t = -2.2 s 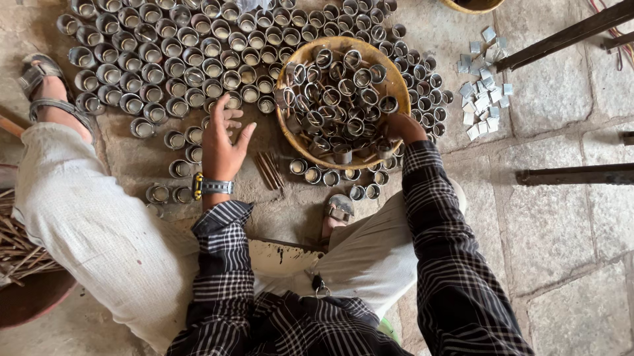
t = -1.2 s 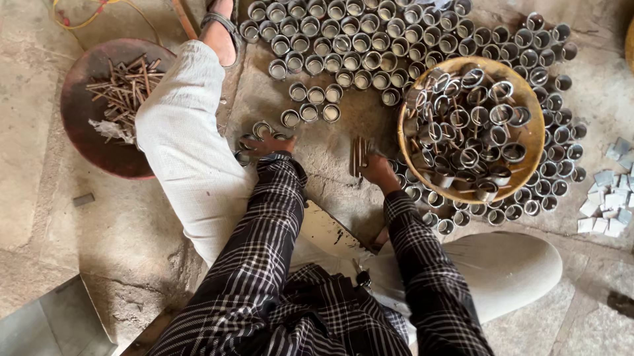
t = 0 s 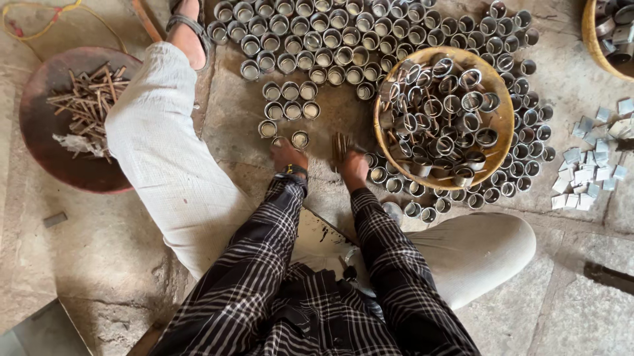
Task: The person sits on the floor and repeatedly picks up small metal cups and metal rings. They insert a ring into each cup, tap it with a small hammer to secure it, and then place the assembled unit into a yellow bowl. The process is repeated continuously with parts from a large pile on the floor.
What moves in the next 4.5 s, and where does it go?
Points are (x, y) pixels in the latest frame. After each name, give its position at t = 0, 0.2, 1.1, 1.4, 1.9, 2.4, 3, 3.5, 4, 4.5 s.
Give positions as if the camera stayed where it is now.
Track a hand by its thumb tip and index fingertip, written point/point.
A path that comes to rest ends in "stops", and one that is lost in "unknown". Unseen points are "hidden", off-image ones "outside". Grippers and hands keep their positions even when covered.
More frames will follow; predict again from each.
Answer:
small metal cup: hidden (294, 157) (354, 116) (345, 111) (350, 109) (366, 125) (385, 140) (390, 144) (466, 122) (508, 135)
thin copper-colored rod: hidden hidden hidden (404, 151) (373, 149) (383, 162) (388, 165) (385, 134) (466, 118) hidden
left hand: (303, 154)/(285, 141) (298, 166)/(289, 161) (354, 129)/(346, 116) (336, 111)/(338, 110) (360, 132)/(350, 117) (372, 144)/(367, 130) (384, 161)/(387, 148) (384, 162)/(387, 152) (373, 135)/(356, 98) (349, 121)/(331, 88)
right hand: (333, 162)/(348, 159) (344, 156)/(347, 158) (342, 160)/(345, 165) (394, 156)/(394, 144) (388, 183)/(386, 171) (396, 178)/(390, 185) (400, 177)/(395, 167) (404, 162)/(403, 154) (477, 128)/(479, 124) (511, 130)/(525, 135)

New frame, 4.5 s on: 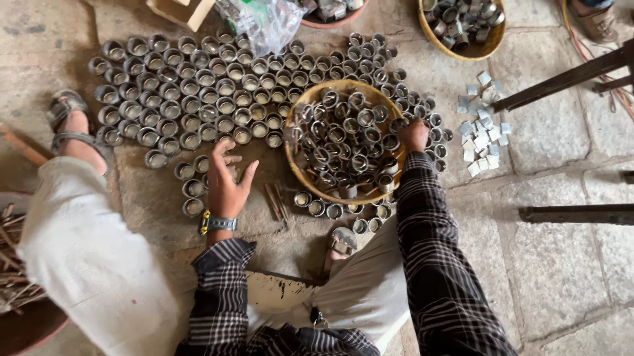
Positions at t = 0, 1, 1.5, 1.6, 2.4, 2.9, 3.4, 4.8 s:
small metal cup: hidden (235, 202) (249, 167) (247, 162) (241, 154) (238, 155) (240, 155) (295, 167)
thin copper-colored rod: hidden hidden hidden (285, 158) (284, 177) (280, 181) (277, 184) (289, 160)
left hand: (255, 163)/(228, 142) (241, 204)/(237, 200) (257, 171)/(246, 168) (255, 171)/(238, 160) (253, 170)/(244, 157) (251, 171)/(241, 160) (252, 173)/(240, 163) (290, 184)/(295, 173)
right hand: (401, 122)/(412, 122) (275, 205)/(278, 205) (270, 194)/(278, 194) (282, 181)/(283, 181) (307, 198)/(304, 193) (304, 201)/(302, 193) (307, 207)/(304, 198) (310, 171)/(308, 169)

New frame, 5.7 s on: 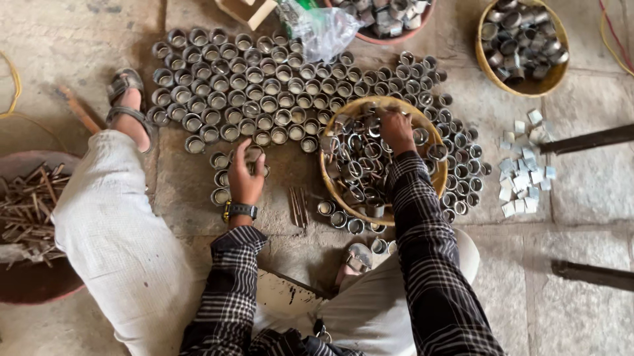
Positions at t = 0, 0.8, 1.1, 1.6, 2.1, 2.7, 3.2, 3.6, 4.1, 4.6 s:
small metal cup: (232, 213) (232, 213) (258, 207) (273, 162) (276, 155) (267, 150) (292, 162) (310, 167) (337, 168) (428, 165)
thin copper-colored rod: hidden hidden hidden (299, 173) (297, 182) (296, 183) (306, 189) (301, 158) (327, 159) hidden
left hand: (263, 157)/(249, 141) (251, 218)/(232, 211) (261, 210)/(258, 208) (264, 171)/(259, 159) (276, 167)/(268, 160) (278, 167)/(265, 157) (300, 178)/(292, 167) (315, 185)/(305, 176) (321, 188)/(302, 151) (267, 160)/(253, 148)
right hand: (384, 124)/(377, 111) (282, 181)/(279, 179) (290, 209)/(296, 211) (308, 185)/(312, 182) (321, 201)/(319, 194) (323, 200)/(320, 195) (318, 201)/(319, 193) (322, 188)/(321, 183) (348, 167)/(347, 160) (423, 175)/(424, 177)

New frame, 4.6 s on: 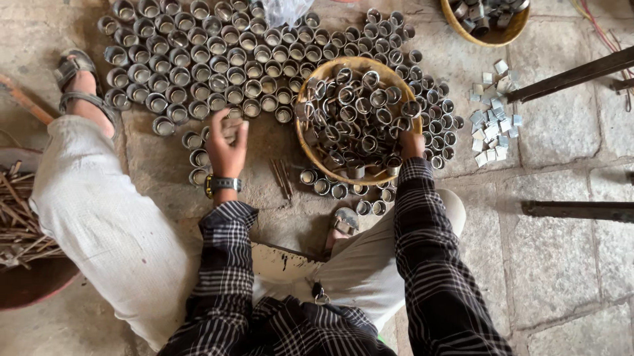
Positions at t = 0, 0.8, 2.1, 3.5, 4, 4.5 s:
small metal cup: (198, 178) (198, 178) (256, 129) (251, 121) (277, 129) (285, 134)
thin copper-colored rod: hidden hidden (296, 136) (279, 142) (293, 145) (283, 129)
left hand: (243, 124)/(227, 113) (227, 182)/(206, 178) (272, 139)/(259, 139) (264, 134)/(249, 126) (287, 144)/(278, 136) (292, 151)/(286, 141)
right hand: (400, 134)/(401, 136) (287, 157)/(286, 157) (307, 143)/(301, 142) (295, 156)/(295, 147) (297, 150)/(298, 142) (301, 138)/(301, 136)

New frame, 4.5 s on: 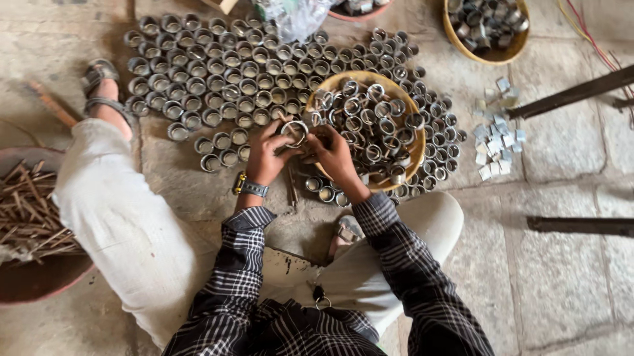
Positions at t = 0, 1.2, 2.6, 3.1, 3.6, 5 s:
small metal cup: (293, 133) (379, 138) hidden hidden hidden hidden
small metal cup: (229, 157) (223, 160) (214, 142) (269, 121) (284, 133) (273, 126)
thin copper-colored rod: hidden hidden hidden (309, 132) (322, 142) (299, 156)
left hand: (299, 151)/(294, 141) (237, 152)/(226, 152) (225, 142)/(214, 138) (262, 126)/(250, 111) (276, 139)/(279, 135) (285, 143)/(273, 132)
right hand: (308, 138)/(308, 136) (360, 144)/(367, 145) (296, 177)/(297, 179) (310, 145)/(304, 144) (320, 163)/(317, 161) (316, 171)/(317, 164)

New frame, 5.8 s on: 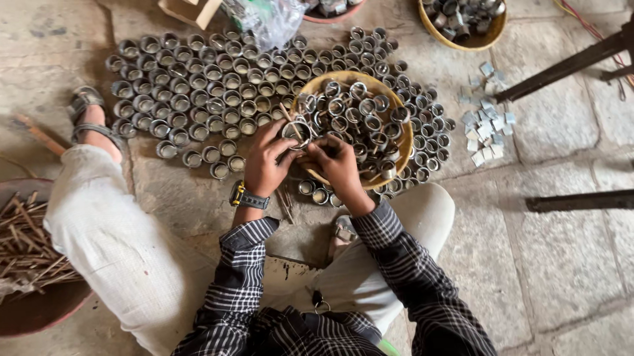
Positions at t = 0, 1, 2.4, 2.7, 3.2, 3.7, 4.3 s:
small metal cup: (296, 134) (375, 137) hidden hidden hidden hidden hidden
small metal cup: (220, 170) hidden (218, 174) (264, 148) (293, 152) (249, 131) (235, 130)
thin copper-colored rod: hidden hidden (276, 173) (301, 133) (320, 124) (283, 137) (280, 154)
left hand: (298, 152)/(294, 141) (231, 141)/(215, 128) (230, 171)/(224, 171) (282, 154)/(272, 139) (301, 158)/(292, 135) (259, 140)/(257, 135) (259, 143)/(249, 134)
right hand: (312, 145)/(310, 145) (372, 147)/(373, 145) (283, 191)/(288, 193) (304, 148)/(295, 148) (322, 136)/(310, 136) (305, 165)/(303, 164) (303, 171)/(301, 175)

